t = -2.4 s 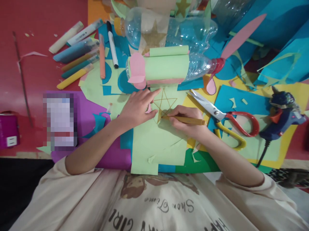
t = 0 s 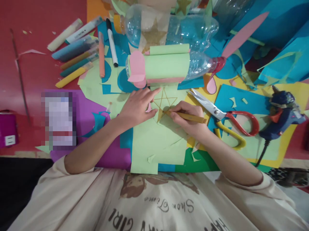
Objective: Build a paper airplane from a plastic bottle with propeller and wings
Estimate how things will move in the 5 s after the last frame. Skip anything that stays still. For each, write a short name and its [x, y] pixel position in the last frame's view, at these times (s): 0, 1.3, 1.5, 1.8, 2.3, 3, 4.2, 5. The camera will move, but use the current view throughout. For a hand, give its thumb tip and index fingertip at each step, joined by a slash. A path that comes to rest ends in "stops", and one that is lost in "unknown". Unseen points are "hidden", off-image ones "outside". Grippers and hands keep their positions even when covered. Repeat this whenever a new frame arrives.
mustard yellow marker: [186, 116] [187, 117] [189, 116] [189, 116] [211, 106] [188, 104] [184, 108] [186, 106]
right hand: [171, 114]/[174, 117] [172, 116]/[175, 120] [173, 115]/[176, 119] [173, 115]/[176, 119] [189, 97]/[189, 103] [174, 105]/[174, 101] [173, 107]/[172, 111] [176, 103]/[175, 105]

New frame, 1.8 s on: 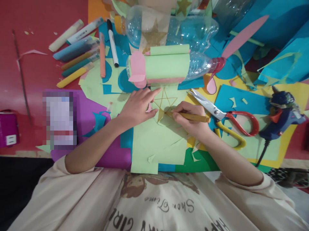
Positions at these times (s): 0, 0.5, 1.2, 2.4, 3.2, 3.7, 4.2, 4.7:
mustard yellow marker: [189, 116] [211, 106] [188, 104] [184, 108] [186, 106] [185, 106] [185, 109] [188, 107]
right hand: [173, 115]/[176, 119] [189, 97]/[189, 103] [174, 105]/[174, 101] [174, 107]/[173, 111] [177, 103]/[176, 105] [175, 104]/[173, 106] [174, 108]/[174, 112] [177, 105]/[176, 107]

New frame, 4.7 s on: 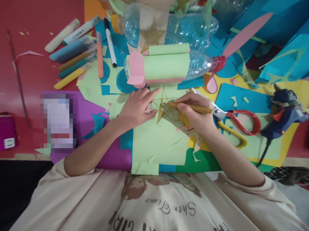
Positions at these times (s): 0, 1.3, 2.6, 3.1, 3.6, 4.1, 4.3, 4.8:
mustard yellow marker: [189, 107] [186, 111] [189, 105] [186, 105] [186, 106] [192, 106] [196, 108] [187, 111]
right hand: [177, 105]/[176, 107] [175, 109]/[176, 115] [179, 103]/[180, 107] [177, 103]/[175, 105] [176, 104]/[175, 105] [182, 102]/[181, 106] [185, 104]/[178, 104] [172, 109]/[173, 110]

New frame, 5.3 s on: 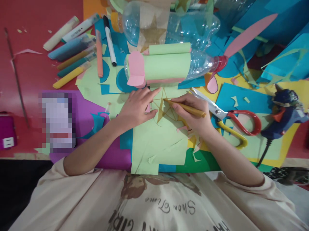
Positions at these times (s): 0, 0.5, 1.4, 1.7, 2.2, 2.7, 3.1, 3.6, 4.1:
mustard yellow marker: [186, 108] [187, 112] [187, 109] [187, 111] [187, 113] [189, 108] [188, 109] [188, 112] [188, 114]
right hand: [173, 107]/[171, 106] [172, 111]/[171, 114] [174, 106]/[173, 108] [173, 109]/[174, 112] [172, 112]/[173, 116] [176, 105]/[175, 105] [175, 107]/[175, 110] [174, 110]/[175, 115] [173, 112]/[174, 117]

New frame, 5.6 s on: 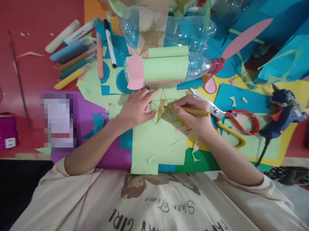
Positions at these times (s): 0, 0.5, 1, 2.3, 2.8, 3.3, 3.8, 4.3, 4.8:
right hand: [175, 107]/[178, 113] [174, 111]/[178, 116] [180, 102]/[181, 107] [176, 110]/[179, 117] [181, 104]/[180, 109] [179, 104]/[180, 108] [178, 108]/[181, 115] [178, 110]/[181, 117] [178, 107]/[180, 115]

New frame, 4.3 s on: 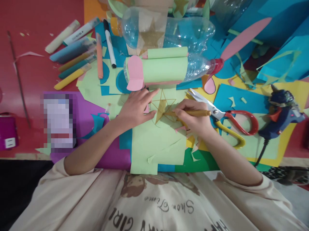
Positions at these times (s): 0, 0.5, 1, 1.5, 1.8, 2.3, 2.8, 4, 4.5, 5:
right hand: [177, 111]/[181, 117] [177, 108]/[179, 115] [180, 104]/[181, 109] [179, 105]/[179, 110] [178, 108]/[180, 115] [179, 110]/[181, 117] [176, 112]/[178, 118] [178, 110]/[181, 117] [182, 107]/[182, 113] [177, 105]/[178, 108]

